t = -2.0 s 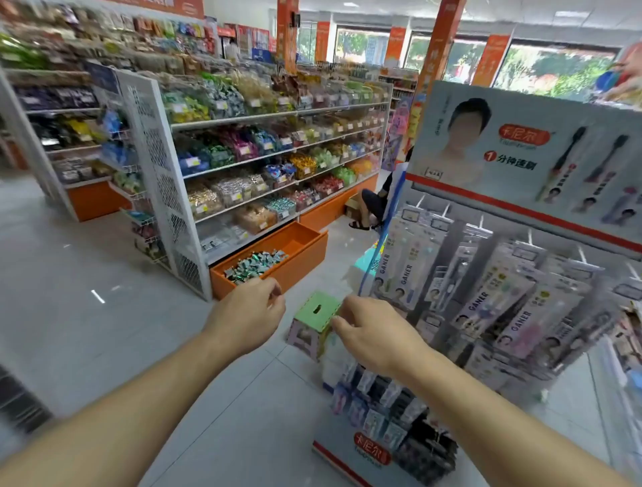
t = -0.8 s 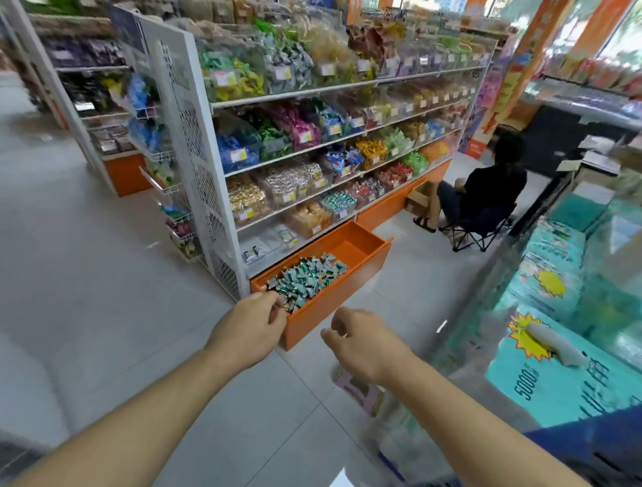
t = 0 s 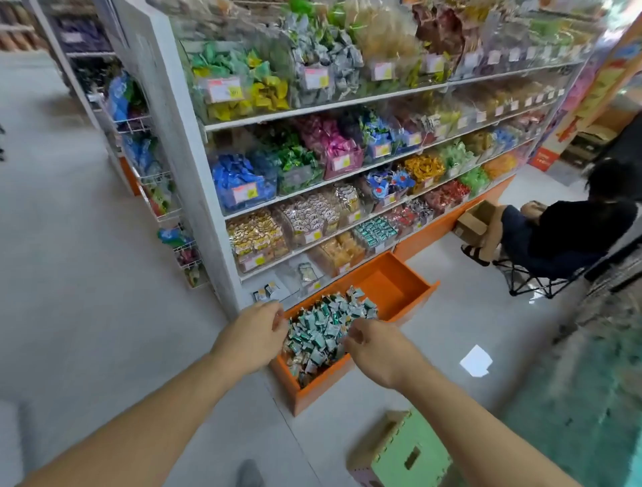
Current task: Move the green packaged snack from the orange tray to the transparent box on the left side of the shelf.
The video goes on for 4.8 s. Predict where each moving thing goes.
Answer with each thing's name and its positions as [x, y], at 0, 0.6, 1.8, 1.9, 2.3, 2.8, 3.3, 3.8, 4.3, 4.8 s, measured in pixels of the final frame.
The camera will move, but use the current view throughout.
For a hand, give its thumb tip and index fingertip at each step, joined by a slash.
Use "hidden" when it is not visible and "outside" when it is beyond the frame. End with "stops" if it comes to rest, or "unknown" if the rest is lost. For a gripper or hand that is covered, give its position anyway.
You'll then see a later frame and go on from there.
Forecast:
first bunch of green-and-white snack packets: hidden hidden hidden hidden hidden hidden [317, 318] [315, 316] [322, 304] [323, 303]
left hand: [284, 316]/[283, 317] [300, 248]/[300, 247] [312, 323]/[310, 324] [311, 329]/[308, 328] [317, 330]/[311, 324] [328, 329]/[320, 325] [315, 324]/[305, 319] [316, 320]/[308, 319] [315, 306]/[310, 304] [317, 305]/[312, 307]
right hand: [343, 334]/[354, 345] [338, 247]/[346, 254] [337, 317]/[334, 317] [335, 325]/[331, 322] [335, 327]/[329, 321] [348, 325]/[343, 319] [323, 322]/[319, 307] [319, 322]/[317, 309] [332, 307]/[329, 299] [334, 310]/[324, 298]

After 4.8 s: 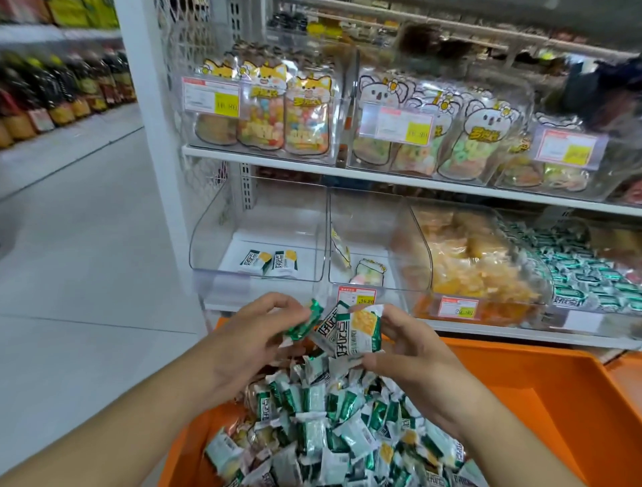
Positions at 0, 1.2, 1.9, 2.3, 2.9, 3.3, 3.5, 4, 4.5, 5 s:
first bunch of green-and-white snack packets: [339, 327] [319, 312] [318, 309] [322, 311] [284, 263] [250, 224] [247, 225] stops
pair of green-and-white snack packets: [269, 261] [269, 261] [269, 261] [269, 261] [269, 261] [269, 261] [269, 261] [269, 261] [258, 258] [261, 238]
left hand: [314, 316]/[305, 321] [311, 313]/[307, 299] [338, 331]/[319, 303] [332, 349]/[323, 293] [277, 284]/[274, 243] [226, 263]/[211, 219] [226, 273]/[219, 239] [221, 272]/[218, 236] [215, 261]/[208, 219] [215, 255]/[218, 228]
right hand: [356, 369]/[354, 320] [334, 345]/[338, 311] [305, 346]/[340, 317] [336, 334]/[346, 278] [272, 292]/[287, 249] [247, 242]/[261, 213] [240, 235]/[257, 213] [237, 235]/[254, 202] [244, 267]/[261, 251] [253, 254]/[259, 235]

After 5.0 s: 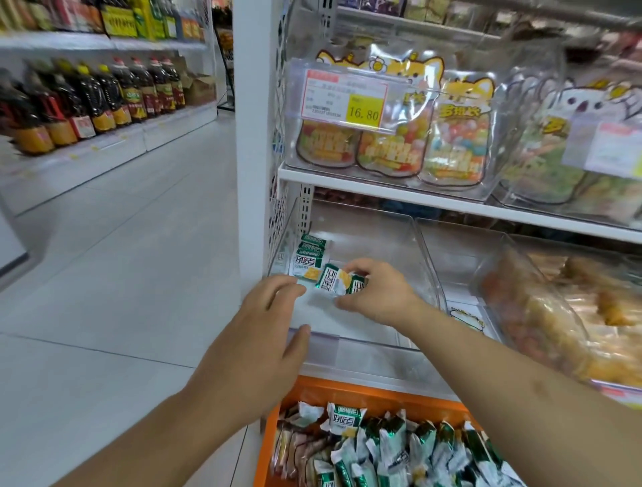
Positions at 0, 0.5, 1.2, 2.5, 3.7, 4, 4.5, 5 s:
pair of green-and-white snack packets: [341, 281] [388, 323] [434, 372] [376, 269] [381, 265] stops
left hand: [310, 318]/[309, 277] [380, 311]/[377, 294] [479, 378]/[431, 346] [371, 281]/[354, 257] [384, 274]/[362, 254] [419, 288]/[399, 267] outside outside
right hand: [334, 303]/[339, 277] [409, 372]/[414, 305] [462, 391]/[469, 332] [452, 360]/[460, 290] [468, 360]/[466, 283] [506, 393]/[497, 321] outside outside

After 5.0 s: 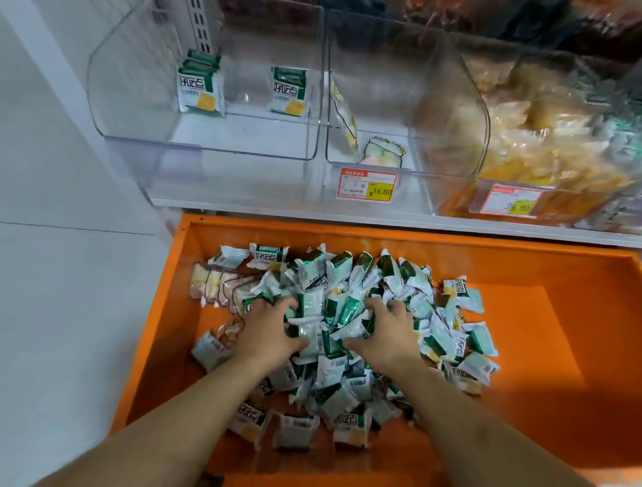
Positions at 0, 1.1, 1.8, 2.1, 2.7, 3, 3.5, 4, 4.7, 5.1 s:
second bunch of green-and-white snack packets: [319, 319] [318, 282] [343, 225] [330, 207] [321, 192] [334, 195] [280, 182] [287, 186] [199, 132] [76, 104]
single green-and-white snack packet: hidden [369, 304] [380, 256] [375, 260] [392, 237] [373, 245] [374, 235] [366, 204] [320, 168] [212, 105]
left hand: [312, 338]/[297, 304] [322, 262]/[306, 236] [346, 241]/[356, 244] [330, 215]/[336, 206] [307, 209]/[321, 203] [309, 189]/[335, 189] [336, 199]/[299, 181] [348, 220]/[307, 182] [246, 168]/[217, 115] [109, 115]/[112, 104]
right hand: [343, 337]/[366, 300] [376, 313]/[380, 282] [390, 251]/[398, 221] [385, 253]/[390, 223] [417, 233]/[409, 197] [382, 235]/[394, 209] [387, 215]/[388, 193] [415, 198]/[414, 203] [311, 174]/[319, 114] [194, 102]/[195, 69]

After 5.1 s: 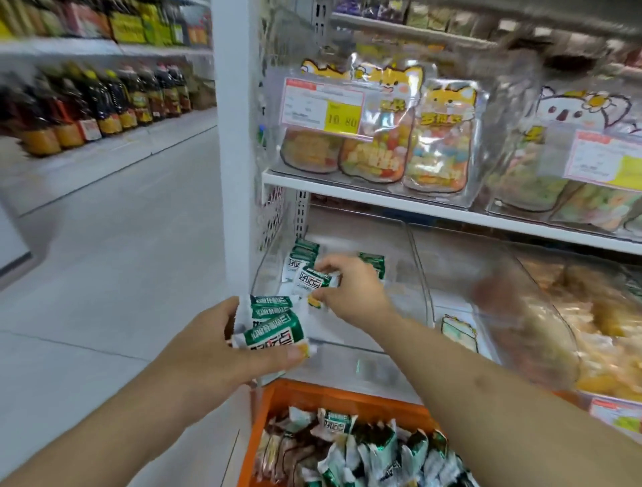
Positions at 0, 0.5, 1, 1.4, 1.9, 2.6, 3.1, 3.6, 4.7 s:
second bunch of green-and-white snack packets: [271, 329] [260, 317] [271, 321] [367, 361] [486, 405] [432, 364] [329, 282] [337, 280] [334, 263]
single green-and-white snack packet: [314, 284] [296, 274] [295, 273] [299, 280] stops
left hand: [313, 358]/[278, 315] [289, 340]/[279, 311] [302, 348]/[284, 308] [400, 424]/[374, 339] [521, 408]/[469, 358] [426, 401]/[406, 303] [312, 339]/[315, 292] [310, 349]/[315, 307] [311, 357]/[316, 330]
right hand: [312, 292]/[315, 267] [302, 281]/[304, 264] [308, 277]/[309, 258] [390, 390]/[378, 320] [478, 454]/[475, 362] [410, 413]/[420, 340] [330, 310]/[341, 277] [337, 297]/[358, 255] [335, 275]/[357, 256]

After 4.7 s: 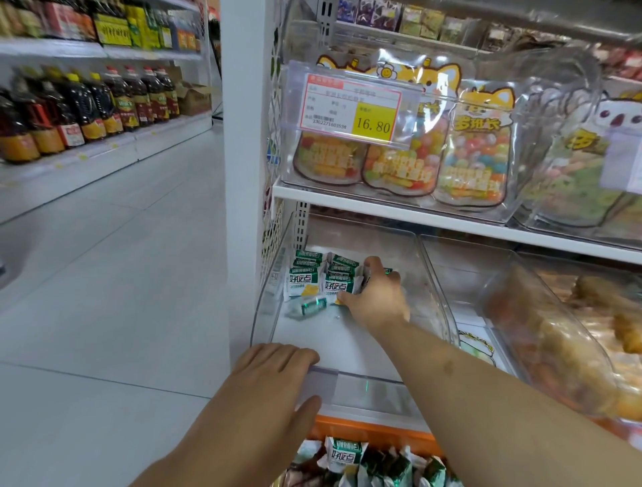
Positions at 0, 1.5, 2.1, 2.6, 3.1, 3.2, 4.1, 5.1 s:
pair of green-and-white snack packets: [389, 274] [389, 274] [389, 274] [389, 274] [389, 274] [389, 274] [384, 285] [404, 306]
single green-and-white snack packet: [309, 306] [307, 318] [301, 293] stops
left hand: [329, 396]/[331, 361] [324, 382]/[330, 344] [324, 385]/[328, 346] [323, 383]/[328, 343] [354, 350]/[352, 315] [364, 331]/[367, 300] [392, 295]/[376, 271] outside/[466, 472]
right hand: [342, 291]/[365, 270] [319, 330]/[313, 309] [314, 304]/[328, 299] [308, 321]/[299, 285] [422, 341]/[404, 303] [448, 363]/[433, 312] [444, 379]/[443, 316] outside

